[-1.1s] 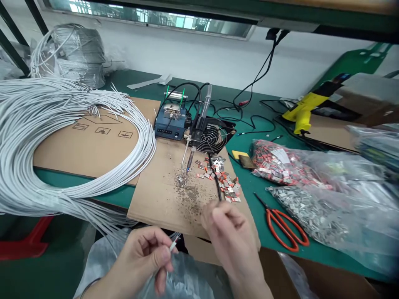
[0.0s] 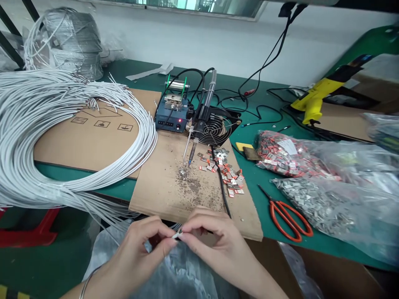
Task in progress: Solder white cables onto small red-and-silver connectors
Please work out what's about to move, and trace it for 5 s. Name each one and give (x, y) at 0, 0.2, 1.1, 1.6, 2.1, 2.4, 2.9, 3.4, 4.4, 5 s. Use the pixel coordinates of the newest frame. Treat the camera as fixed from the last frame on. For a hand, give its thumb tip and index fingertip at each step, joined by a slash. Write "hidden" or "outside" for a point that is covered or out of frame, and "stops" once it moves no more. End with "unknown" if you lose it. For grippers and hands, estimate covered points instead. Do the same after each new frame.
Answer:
white cable: (176, 237) (176, 239) (175, 244) (175, 241) (158, 271) (161, 269) (172, 246) (149, 207) (156, 195) (156, 193)
left hand: (175, 238)/(176, 246) (173, 239)/(177, 247) (181, 251)/(172, 255) (182, 244)/(171, 252) (181, 242)/(168, 247) (184, 243)/(171, 248) (182, 230)/(180, 238) (173, 183)/(173, 183) (187, 171)/(187, 174) (188, 169)/(187, 175)
right hand: (180, 232)/(180, 240) (181, 234)/(182, 244) (177, 242)/(177, 247) (177, 239)/(182, 253) (196, 217)/(197, 223) (179, 233)/(181, 236) (180, 227)/(184, 235) (205, 165)/(206, 167) (192, 168)/(191, 170) (192, 167)/(192, 169)

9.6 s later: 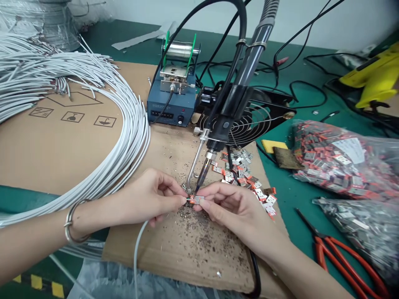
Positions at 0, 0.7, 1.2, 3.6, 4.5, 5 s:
right hand: (195, 202)/(194, 197) (200, 204)/(197, 200) (199, 203)/(197, 200) outside outside outside

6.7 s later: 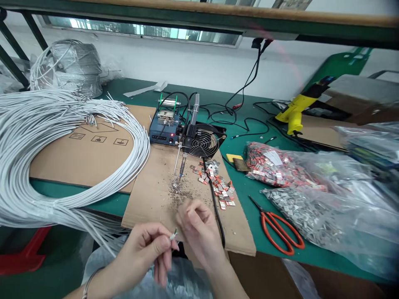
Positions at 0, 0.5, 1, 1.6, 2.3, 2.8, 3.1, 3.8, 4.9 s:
white cable: (172, 238) (172, 235) (142, 248) (141, 217) (145, 209) stops
small red-and-silver connector: hidden hidden hidden (202, 179) (184, 182) stops
left hand: (173, 231)/(174, 248) (170, 237)/(174, 248) (162, 224)/(159, 225) (174, 186)/(173, 188) (177, 184)/(178, 186) (179, 183)/(180, 189) stops
right hand: (186, 217)/(184, 223) (174, 231)/(178, 243) (215, 189)/(211, 189) (206, 182)/(208, 184) (183, 182)/(185, 182) stops

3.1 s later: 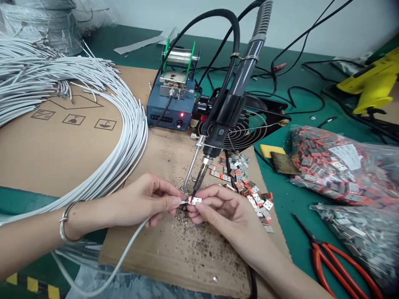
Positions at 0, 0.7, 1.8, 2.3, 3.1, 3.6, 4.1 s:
white cable: (125, 253) (125, 256) (126, 255) (127, 256) (130, 260) (134, 259) (134, 258)
left hand: (185, 202)/(187, 208) (185, 201)/(185, 208) (186, 201)/(184, 209) (186, 202)/(183, 206) (177, 205)/(173, 209) (182, 206)/(176, 208) (186, 207)/(179, 208)

